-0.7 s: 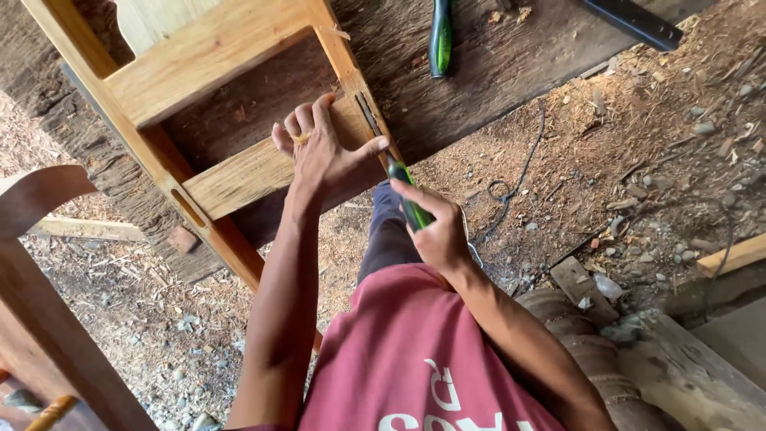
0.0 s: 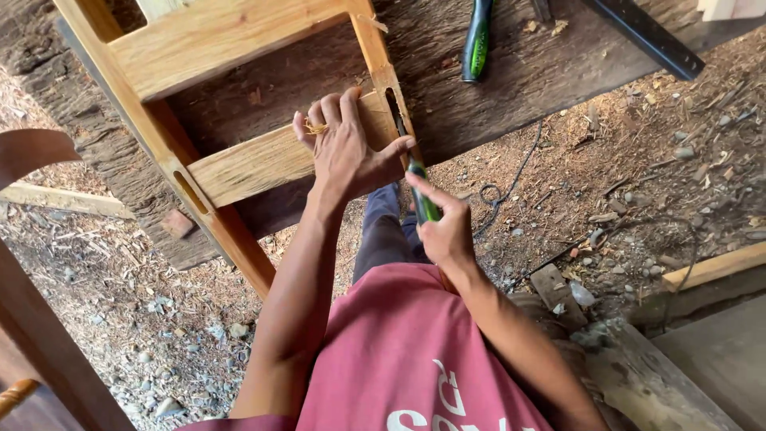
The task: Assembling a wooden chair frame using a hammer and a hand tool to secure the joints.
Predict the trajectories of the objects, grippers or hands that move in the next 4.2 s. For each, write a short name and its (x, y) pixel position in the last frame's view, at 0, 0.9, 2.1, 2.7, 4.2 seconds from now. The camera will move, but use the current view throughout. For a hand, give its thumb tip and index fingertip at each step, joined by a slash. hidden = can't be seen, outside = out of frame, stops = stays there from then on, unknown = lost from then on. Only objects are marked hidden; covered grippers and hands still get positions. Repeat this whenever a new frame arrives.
chisel with green and black handle: (416, 182) (421, 189) (448, 221) (364, 80) (427, 158)
black claw hammer: (628, 24) (628, 24) (628, 24) (579, 4) (483, 139)
left hand: (419, 150)/(359, 90) (416, 159)/(358, 90) (427, 221)/(463, 155) (427, 48)/(389, 86) (447, 138)/(429, 142)
right hand: (423, 225)/(408, 181) (430, 234)/(409, 190) (449, 237)/(457, 175) (595, 63)/(589, 67) (530, 161)/(541, 194)

